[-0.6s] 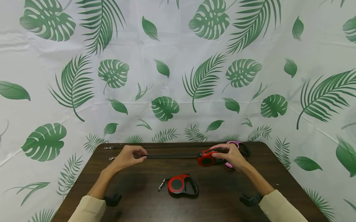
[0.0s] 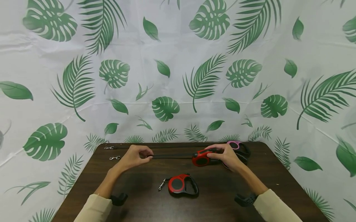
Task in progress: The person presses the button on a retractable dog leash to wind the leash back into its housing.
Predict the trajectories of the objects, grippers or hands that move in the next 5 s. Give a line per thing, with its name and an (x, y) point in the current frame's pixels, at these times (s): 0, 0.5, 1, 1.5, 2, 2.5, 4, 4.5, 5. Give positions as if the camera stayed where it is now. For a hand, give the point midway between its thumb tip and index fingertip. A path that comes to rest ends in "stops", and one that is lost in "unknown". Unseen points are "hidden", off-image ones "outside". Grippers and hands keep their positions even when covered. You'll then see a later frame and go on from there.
red and black retractable leash: (205, 158) (201, 159) (197, 159) (194, 160) (191, 161) (189, 162) (157, 163) (146, 170) (146, 177)
left hand: (153, 157) (159, 157) (164, 157) (170, 158) (175, 159) (177, 160) (150, 162) (138, 168) (139, 173)
right hand: (208, 152) (204, 153) (200, 153) (196, 154) (192, 155) (191, 155) (161, 155) (152, 162) (152, 167)

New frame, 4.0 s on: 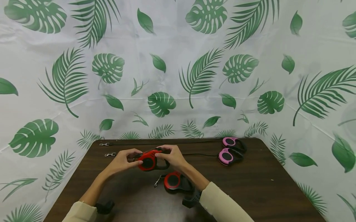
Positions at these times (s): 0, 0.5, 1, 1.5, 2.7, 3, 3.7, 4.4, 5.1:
red and black retractable leash: (152, 160) (142, 167) (142, 174) (142, 178) stops
left hand: (145, 159) (133, 165) (135, 170) (136, 176) (133, 166) (129, 160) (124, 155) stops
right hand: (157, 152) (147, 159) (148, 164) (149, 168) (166, 159) (179, 155) (207, 150) (225, 148) (228, 151)

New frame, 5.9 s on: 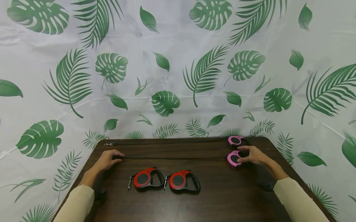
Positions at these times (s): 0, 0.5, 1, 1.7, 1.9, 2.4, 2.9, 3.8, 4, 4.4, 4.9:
pink and black retractable leash: (238, 158) (239, 158) (239, 157) (241, 157) (241, 157) (242, 157) (245, 158) (252, 153) stops
right hand: (239, 155) (239, 154) (239, 153) (240, 153) (241, 153) (243, 152) (245, 152) (254, 145) (256, 143) stops

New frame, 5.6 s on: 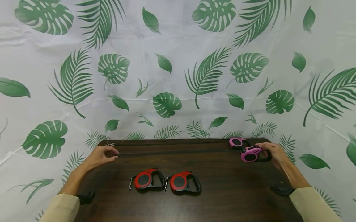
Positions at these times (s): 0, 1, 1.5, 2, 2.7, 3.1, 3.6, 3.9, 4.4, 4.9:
pink and black retractable leash: (255, 155) (254, 153) (250, 152) (247, 151) (242, 150) (238, 150) (234, 149) (230, 150) (226, 150) (222, 150)
left hand: (120, 156) (120, 155) (121, 154) (122, 154) (127, 152) (129, 152) (135, 150) (138, 150) (143, 150) (146, 150)
right hand: (259, 144) (256, 144) (252, 144) (249, 143) (245, 142) (241, 142) (236, 142) (234, 143) (228, 143) (225, 144)

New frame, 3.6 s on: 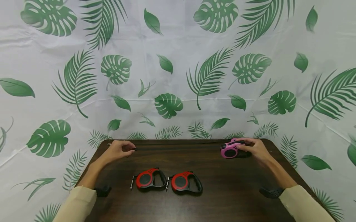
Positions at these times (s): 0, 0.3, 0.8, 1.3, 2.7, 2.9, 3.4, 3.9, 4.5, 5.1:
pink and black retractable leash: (235, 150) (231, 151) (227, 151) (223, 152) (212, 151) (211, 151) (207, 151) (204, 151) (200, 153) (198, 153)
left hand: (136, 150) (140, 150) (144, 150) (148, 150) (159, 149) (161, 150) (167, 150) (171, 151) (176, 152) (180, 152)
right hand: (238, 143) (235, 144) (230, 144) (226, 145) (216, 144) (215, 144) (210, 144) (207, 145) (203, 146) (202, 147)

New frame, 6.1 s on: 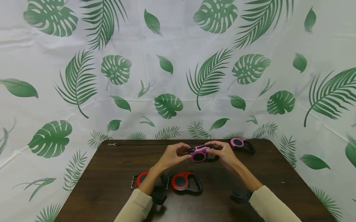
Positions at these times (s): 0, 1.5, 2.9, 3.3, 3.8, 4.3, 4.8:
pink and black retractable leash: (204, 154) (222, 175) (225, 183) stops
left hand: (192, 153) (212, 172) (214, 177) (210, 171) (189, 154) (159, 141) (135, 138)
right hand: (207, 147) (223, 164) (227, 174) (229, 170) (235, 151) (240, 142) (241, 140)

